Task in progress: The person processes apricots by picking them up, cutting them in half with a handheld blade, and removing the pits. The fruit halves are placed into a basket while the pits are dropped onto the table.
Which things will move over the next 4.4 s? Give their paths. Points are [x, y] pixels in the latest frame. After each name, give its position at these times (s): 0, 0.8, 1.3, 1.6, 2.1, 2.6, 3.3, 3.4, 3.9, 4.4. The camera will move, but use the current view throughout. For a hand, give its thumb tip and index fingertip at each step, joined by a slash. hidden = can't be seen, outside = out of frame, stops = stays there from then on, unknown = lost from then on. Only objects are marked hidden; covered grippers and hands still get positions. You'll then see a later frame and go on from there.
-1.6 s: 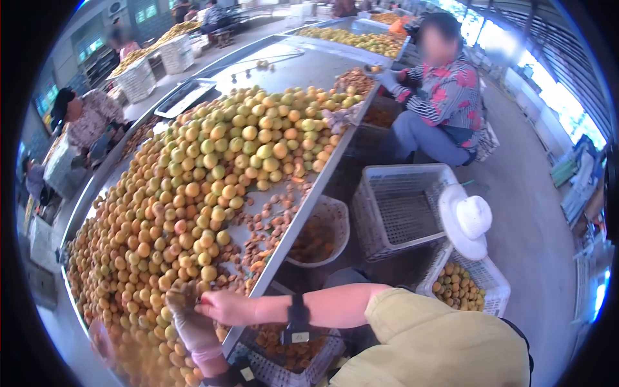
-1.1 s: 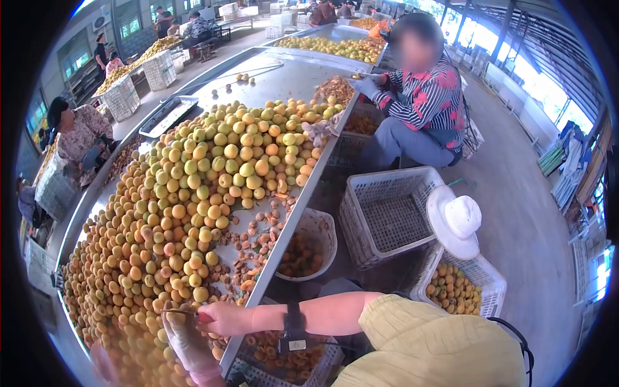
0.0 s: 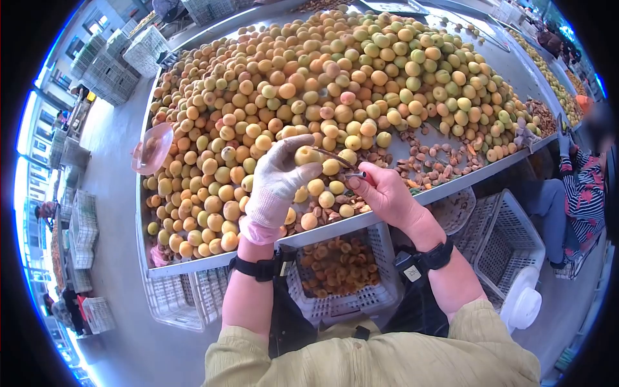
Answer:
red-handled curved knife: [358, 173] [350, 173] [340, 174] [334, 169] [361, 156] [357, 153] [373, 158] [380, 159] [462, 298] [415, 245]
yellow apricot: [307, 158] [312, 157] [321, 158] [315, 154] [325, 157] [337, 164] [354, 170] [358, 175] [445, 319] [388, 273]
left hand: [321, 166]/[311, 141] [318, 162]/[312, 140] [316, 158]/[326, 142] [316, 155]/[319, 139] [309, 152]/[326, 145] [336, 160]/[348, 163] [360, 167]/[357, 169] [366, 176]/[361, 173] [399, 302]/[409, 266] [280, 170]/[308, 186]
right hand: [349, 182]/[364, 187] [339, 183]/[352, 189] [326, 183]/[336, 188] [322, 177]/[328, 181] [345, 164]/[355, 148] [351, 159]/[358, 162] [363, 163]/[361, 164] [370, 167]/[368, 168] [444, 312]/[448, 294] [405, 255]/[388, 260]

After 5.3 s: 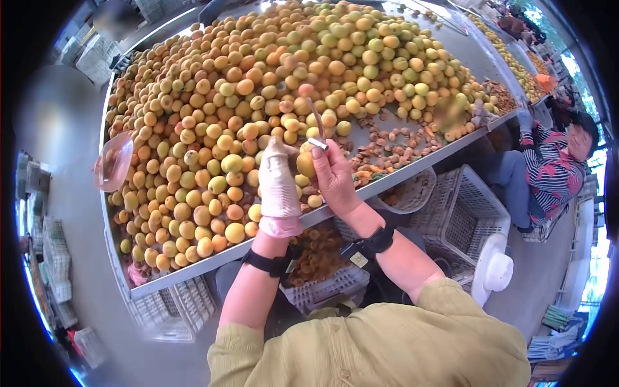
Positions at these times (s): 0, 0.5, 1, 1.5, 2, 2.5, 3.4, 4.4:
red-handled curved knife: [320, 144] [291, 150] [303, 150] [303, 151] [302, 148] [486, 141] [309, 155] [309, 162]
yellow apricot: [307, 163] [283, 157] [295, 157] [291, 166] [271, 165] [276, 168] [294, 165] [294, 177]
left hand: [275, 142]/[292, 151] [274, 144]/[290, 147] [294, 146]/[301, 153] [282, 143]/[291, 144] [240, 149]/[273, 147] [240, 149]/[281, 144] [291, 155]/[298, 142] [290, 149]/[302, 159]
right hand: [313, 150]/[313, 159] [287, 156]/[301, 153] [298, 155]/[291, 157] [303, 152]/[289, 160] [288, 157]/[289, 148] [481, 125]/[469, 126] [303, 165]/[307, 160] [310, 177]/[315, 169]

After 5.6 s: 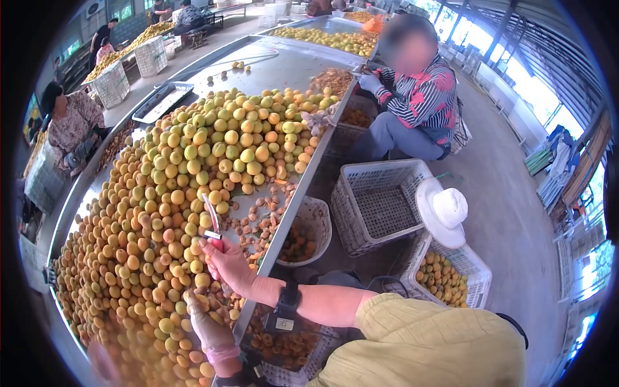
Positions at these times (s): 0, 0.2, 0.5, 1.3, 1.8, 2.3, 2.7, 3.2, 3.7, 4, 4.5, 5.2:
red-handled curved knife: [214, 235] [220, 230] [226, 226] [204, 266] [197, 271] [199, 244] [197, 241] [197, 241] [184, 285] [192, 247] [243, 188] [353, 288]
yellow apricot: [205, 304] [207, 301] [212, 298] [216, 297] [215, 301] [219, 296] [219, 297] [217, 299] [190, 300] [188, 302] [200, 306] [296, 360]
left hand: [187, 294]/[203, 289] [182, 294]/[208, 288] [186, 296]/[210, 284] [198, 292]/[212, 290] [202, 287]/[210, 288] [200, 287]/[219, 298] [201, 287]/[213, 296] [198, 287]/[211, 291] [173, 296]/[186, 287] [172, 297]/[185, 286] [184, 300]/[193, 285] [286, 356]/[285, 352]
right hand: [202, 240]/[206, 250] [207, 231]/[213, 248] [214, 228]/[220, 246] [187, 271]/[199, 280] [181, 278]/[192, 285] [188, 245]/[200, 264] [188, 243]/[201, 261] [190, 238]/[200, 257] [183, 301]/[192, 289] [191, 271]/[196, 271] [230, 205]/[229, 203] [345, 303]/[350, 302]

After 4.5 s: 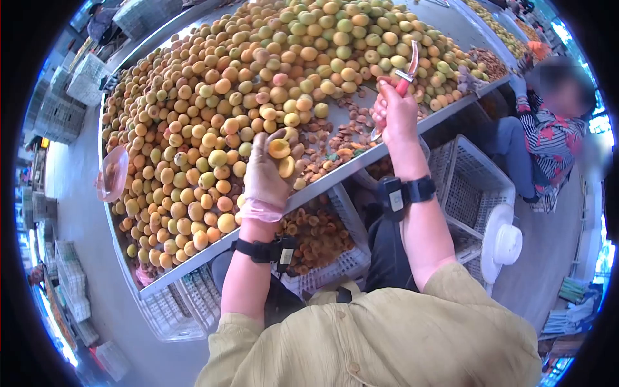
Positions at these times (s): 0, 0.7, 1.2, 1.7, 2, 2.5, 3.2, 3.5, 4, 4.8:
red-handled curved knife: [404, 77] [440, 232] [432, 273] [433, 272] [358, 212] [274, 133] [288, 126] [287, 124] [316, 101] [271, 142]
yellow apricot: [280, 154] [314, 266] hidden hidden hidden hidden hidden hidden hidden hidden
yellow-green apricot: hidden hidden hidden hidden hidden [211, 142] [275, 129] [244, 131] [229, 136] [222, 138]
left hand: [269, 137]/[288, 130] [310, 256]/[311, 252] [299, 261]/[305, 255] [265, 255]/[270, 248] [219, 183]/[208, 171] [217, 142]/[206, 136] [269, 130]/[282, 122] [245, 129]/[244, 120] [225, 133]/[234, 128] [231, 143]/[221, 122]
right hand: [382, 82]/[380, 81] [423, 241]/[425, 243] [417, 285]/[420, 281] [411, 283]/[412, 284] [333, 226]/[328, 237] [258, 149]/[262, 153] [272, 142]/[272, 123] [279, 131]/[286, 139] [312, 104]/[303, 125] [265, 149]/[277, 154]

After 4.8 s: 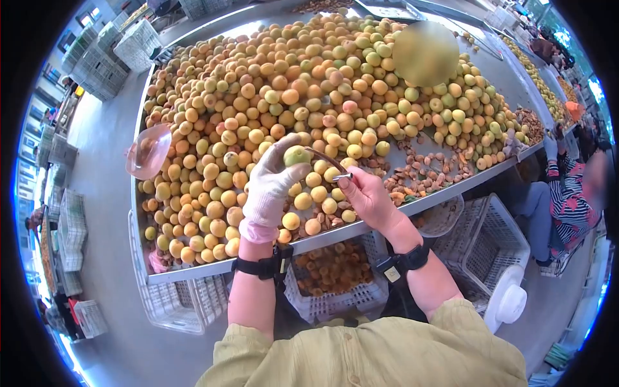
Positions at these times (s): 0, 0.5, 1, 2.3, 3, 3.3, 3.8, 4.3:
red-handled curved knife: [344, 175] [338, 176] [336, 180] [334, 183] [330, 182] [328, 185] [370, 160] [344, 176]
yellow-green apricot: [297, 158] [293, 163] [295, 169] [315, 163] [308, 162] [315, 163] [322, 162] [334, 183]
left hand: [308, 167]/[298, 140] [302, 172]/[296, 147] [305, 180]/[298, 154] [318, 165]/[318, 152] [312, 161]/[313, 151] [309, 164]/[320, 157] [325, 165]/[320, 145] [321, 165]/[332, 168]
right hand: [339, 181]/[345, 187] [332, 186]/[337, 190] [328, 189]/[338, 197] [328, 190]/[325, 198] [323, 192]/[329, 195] [320, 193]/[328, 195] [362, 164]/[352, 167] [335, 184]/[345, 176]

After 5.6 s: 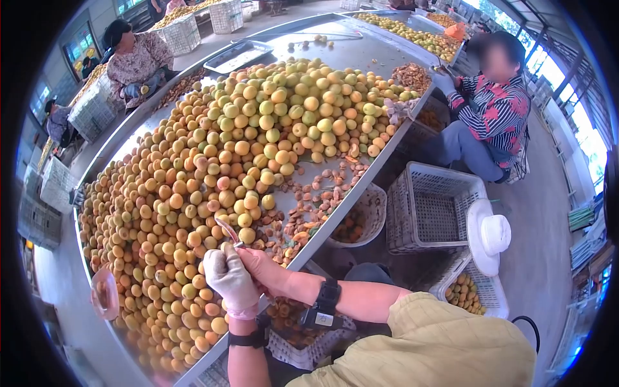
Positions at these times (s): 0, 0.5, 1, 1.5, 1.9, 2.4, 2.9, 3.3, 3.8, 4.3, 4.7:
red-handled curved knife: [239, 245] [243, 249] [239, 247] [237, 242] [234, 245] [233, 243] [231, 246] [259, 213] [298, 178] [310, 182] [317, 171]
yellow-green apricot: [230, 259] [236, 259] [230, 257] [232, 260] [223, 260] [225, 261] [227, 262] [247, 243] [274, 217] [304, 190] hidden
left hand: [228, 247]/[231, 263] [236, 249]/[238, 262] [234, 254]/[236, 263] [226, 249]/[227, 262] [212, 252]/[219, 254] [229, 250]/[230, 264] [208, 250]/[219, 255] [250, 215]/[250, 232] [309, 183]/[308, 199] [303, 173]/[311, 178] [325, 169]/[324, 186]
right hand: [234, 245]/[226, 258] [237, 251]/[234, 268] [238, 250]/[228, 259] [234, 251]/[232, 261] [227, 255]/[235, 257] [232, 246]/[224, 258] [224, 259]/[231, 255] [258, 218]/[245, 227] [300, 185]/[282, 198] [306, 186]/[307, 191] [317, 176]/[302, 188]

